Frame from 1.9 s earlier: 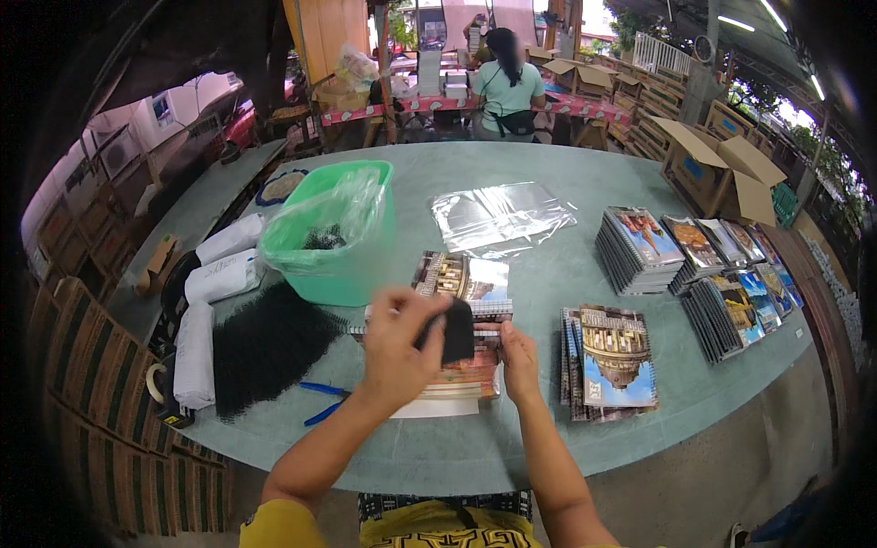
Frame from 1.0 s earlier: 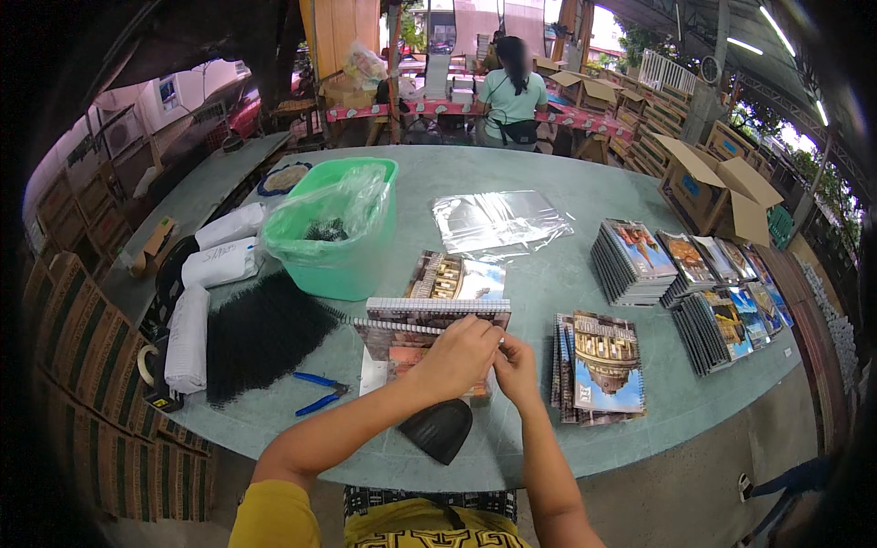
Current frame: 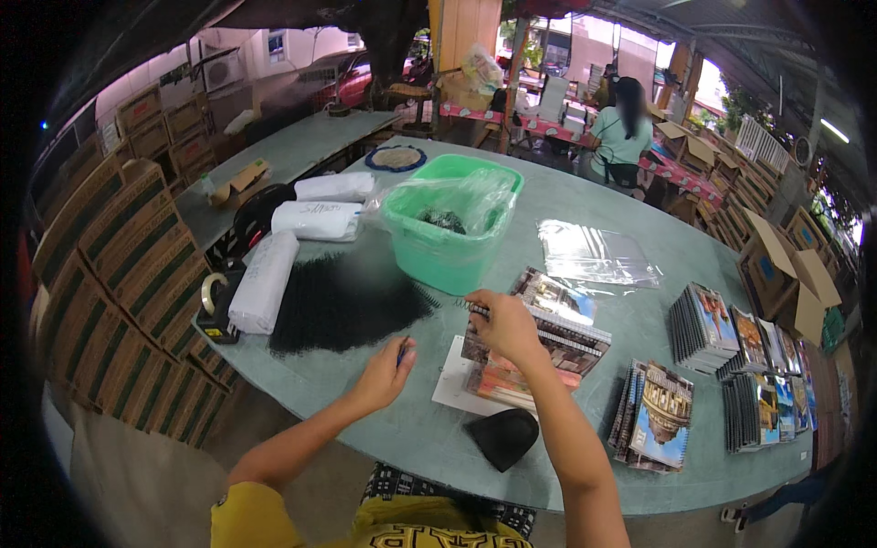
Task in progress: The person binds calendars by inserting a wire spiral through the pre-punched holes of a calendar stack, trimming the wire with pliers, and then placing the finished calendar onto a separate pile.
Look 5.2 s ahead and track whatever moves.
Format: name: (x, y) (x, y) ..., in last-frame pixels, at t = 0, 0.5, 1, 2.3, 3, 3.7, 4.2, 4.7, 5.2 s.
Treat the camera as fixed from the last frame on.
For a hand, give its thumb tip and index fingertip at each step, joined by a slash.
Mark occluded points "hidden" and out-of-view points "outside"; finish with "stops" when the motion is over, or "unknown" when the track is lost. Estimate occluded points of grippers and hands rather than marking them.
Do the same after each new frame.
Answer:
blue-handled pliers: (403, 351) (453, 337) (450, 332) (392, 367) (385, 369) stops
calendar with domed building picture: (534, 348) (541, 349) (537, 351) (514, 338) (539, 347) (669, 424) (660, 420) stops
calendar with domed building picture: hidden hidden hidden hidden hidden (538, 345) (540, 353) (544, 357) (543, 362)
black wire spiral: hidden hidden hidden hidden hidden (288, 310) (276, 248) (355, 263) (295, 279)
left hand: (414, 367)/(410, 353) (456, 346)/(460, 340) (462, 344)/(449, 341) (394, 382)/(387, 360) (334, 318)/(330, 308) (282, 317)/(273, 319) (270, 279)/(269, 274) (375, 299)/(373, 296) (295, 292)/(286, 291)
right hand: (473, 318)/(470, 301) (477, 322)/(464, 303) (477, 323)/(479, 310) (504, 368)/(519, 330) (558, 374)/(559, 351) (634, 371)/(646, 364) (487, 323)/(490, 307) (501, 339)/(501, 324) (490, 364)/(484, 354)

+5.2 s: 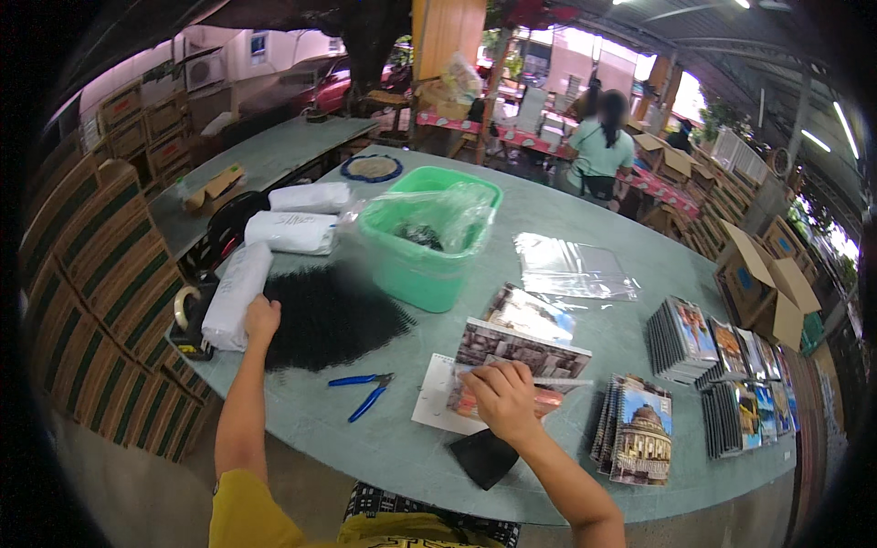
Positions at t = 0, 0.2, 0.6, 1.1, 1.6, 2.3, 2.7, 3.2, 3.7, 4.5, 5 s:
black rubber pad: (484, 458) (484, 458) (484, 458) (484, 458) (484, 458) (484, 458) (484, 458) (484, 458) (484, 458) (455, 358) (468, 349)
blue-handled pliers: (366, 390) (366, 390) (366, 390) (366, 390) (366, 390) (343, 383) (406, 405) (439, 355) (387, 394) (356, 388) (356, 388)
calendar with domed building picture: (528, 381) (531, 373) (532, 369) (534, 371) (532, 367) (530, 368) (528, 367) (526, 372) (524, 364) (510, 373) (510, 374)
black wire spiral: (274, 290) (300, 266) (430, 344) (408, 322) (408, 316) (425, 341) (416, 350) (428, 335) (415, 345) (461, 351) (491, 358)
left hand: (274, 304)/(264, 302) (306, 287)/(303, 271) (453, 350)/(448, 344) (455, 349)/(445, 336) (444, 345)/(442, 338) (403, 412)/(403, 391) (389, 417)/(397, 396) (428, 374)/(424, 346) (392, 405)/(384, 385) (447, 368)/(463, 347) (461, 371)/(477, 353)
right hand: (475, 385)/(470, 375) (468, 360)/(474, 346) (464, 349)/(475, 339) (474, 352)/(478, 344) (465, 346)/(475, 345) (465, 344)/(473, 341) (465, 350)/(469, 339) (464, 353)/(474, 347) (457, 344)/(468, 336) (521, 373)/(521, 361) (526, 378)/(521, 365)

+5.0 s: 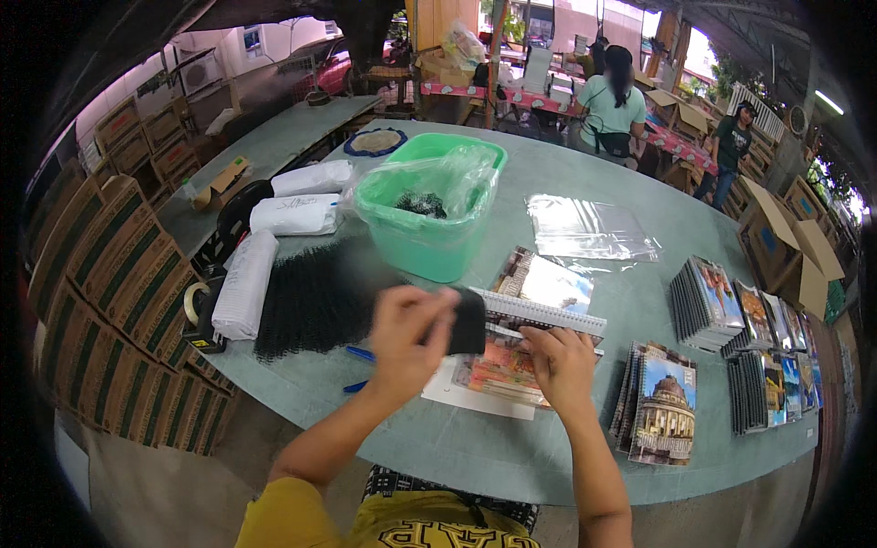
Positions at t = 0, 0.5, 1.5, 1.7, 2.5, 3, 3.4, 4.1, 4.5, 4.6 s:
black rubber pad: (462, 321) (483, 316) (532, 330) (555, 362) (526, 443) (516, 437) stops
blue-handled pliers: (359, 369) (359, 369) (359, 369) (359, 369) (359, 369) (359, 369) (359, 369) (382, 371) (417, 339) (437, 339)
calendar with domed building picture: (518, 344) (529, 342) (559, 352) (533, 340) (518, 346) (540, 350) (514, 334) (525, 344) (531, 329) (529, 332)
black wire spiral: (491, 329) (519, 331) (564, 343) (485, 318) (502, 334) (505, 333) (506, 321) (503, 337) (527, 315) (527, 318)
left hand: (459, 344)/(474, 324) (478, 327)/(489, 306) (521, 340)/(536, 322) (530, 341)/(546, 324) (548, 420)/(555, 401) (556, 358)/(554, 340) (582, 365)/(587, 352) (375, 386)/(391, 355) (417, 360)/(420, 334) (442, 348)/(442, 338)
right hand: (532, 348)/(526, 335) (534, 350)/(531, 330) (566, 352)/(566, 343) (570, 349)/(565, 342) (570, 356)/(561, 348) (568, 358)/(570, 344) (572, 359)/(571, 344) (493, 354)/(495, 330) (469, 307)/(466, 285) (469, 308)/(461, 285)

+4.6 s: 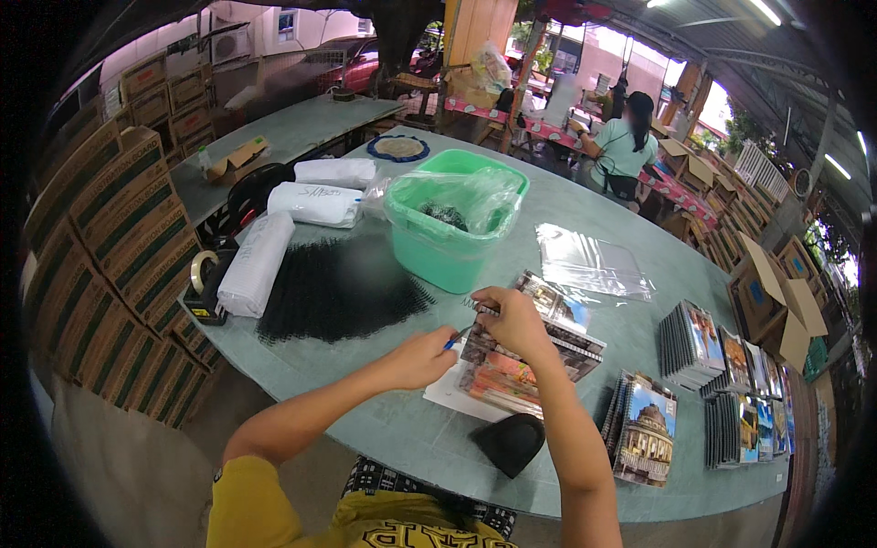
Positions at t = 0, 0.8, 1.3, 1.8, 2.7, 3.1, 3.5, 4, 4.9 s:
blue-handled pliers: (452, 341) (466, 327) (390, 362) (361, 376) stops
calendar with domed building picture: (537, 345) (538, 357) (524, 341) (648, 344) (645, 431) stops
calendar with domed building picture: (562, 334) (562, 334) (562, 334) (562, 334) (553, 349) (545, 360) stops
black wire spiral: (534, 333) (544, 350) hidden hidden hidden hidden hidden hidden hidden
black wire spiral: hidden hidden hidden hidden (280, 229) (435, 342) (424, 314) (434, 328) (452, 328)
left hand: (452, 352)/(451, 343) (465, 336)/(454, 339) (390, 376)/(389, 357) (336, 349)/(331, 331) (248, 259)/(247, 252) (421, 359)/(427, 349) (435, 322)/(435, 318) (428, 354)/(435, 327) (469, 329)/(463, 322)
right hand: (483, 317)/(477, 295) (481, 327)/(487, 314) (503, 323)/(527, 276) (658, 381)/(680, 360) (491, 330)/(500, 303) (464, 334)/(484, 331) (462, 324)/(475, 324) (465, 327)/(478, 328) (484, 331)/(483, 316)

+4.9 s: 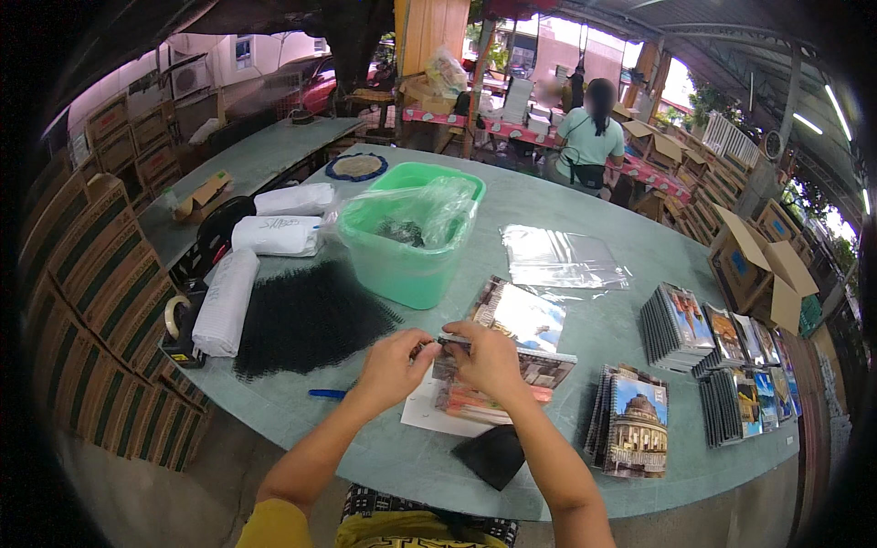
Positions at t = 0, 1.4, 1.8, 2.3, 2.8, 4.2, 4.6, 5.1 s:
black rubber pad: (492, 456) (492, 456) (492, 456) (492, 456) (492, 456) (492, 456) (447, 349) (445, 353)
blue-handled pliers: (329, 395) (329, 395) (329, 395) (329, 395) (355, 407) (364, 385) (453, 402) (453, 402)
calendar with domed building picture: (521, 366) (524, 374) (524, 374) (519, 368) (519, 371) (521, 371) (500, 362) (497, 364)
black wire spiral: (418, 348) (425, 347) (412, 345) (391, 322) (396, 348) (427, 335) (485, 344) (477, 354)
left hand: (435, 347)/(429, 341) (440, 351)/(431, 348) (441, 357)/(432, 346) (433, 350)/(430, 337) (341, 423)/(350, 398) (421, 421)/(406, 398) (450, 365)/(442, 340) (422, 346)/(426, 322)
right hand: (452, 347)/(449, 332) (452, 353)/(456, 342) (458, 361)/(458, 348) (456, 348)/(460, 338) (454, 345)/(461, 339) (446, 342)/(451, 329) (511, 359)/(517, 348) (513, 371)/(510, 355)

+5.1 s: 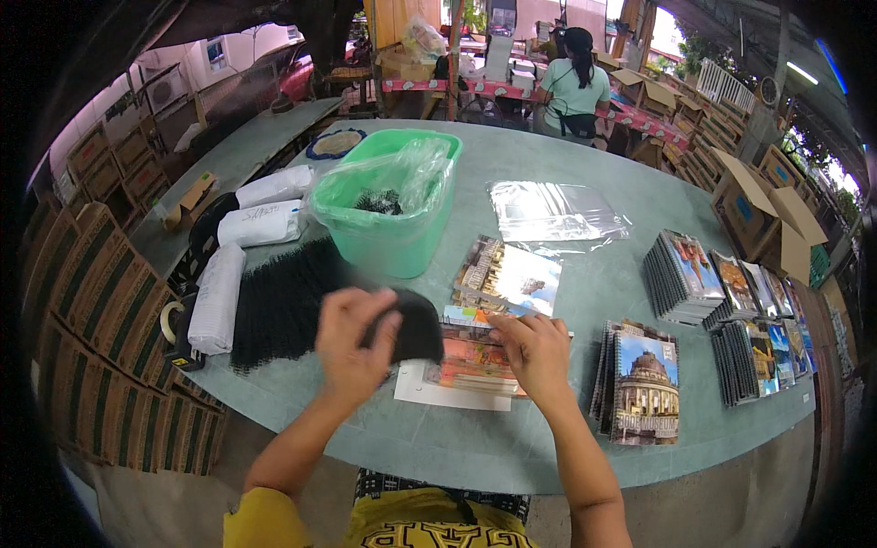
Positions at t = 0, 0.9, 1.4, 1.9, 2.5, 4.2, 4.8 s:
black rubber pad: (408, 326) (463, 354) (469, 341) (480, 320) (486, 406) (481, 443) (481, 443)
calendar with domed building picture: (482, 330) (485, 329) (503, 330) (508, 333) (484, 326) (489, 336) (476, 329)
black wire spiral: (449, 323) (442, 307) (501, 321) (516, 324) (474, 310) (470, 316) (466, 312)
left hand: (391, 320)/(388, 295) (449, 346)/(456, 329) (464, 331)/(468, 314) (478, 327)/(485, 311) (487, 376)/(497, 359) (529, 333)/(528, 316) (464, 396)/(480, 367)
right hand: (499, 337)/(492, 320) (492, 341)/(487, 317) (517, 335)/(518, 326) (519, 333)/(519, 326) (538, 331)/(533, 319) (536, 340)/(535, 332) (546, 343)/(556, 322)

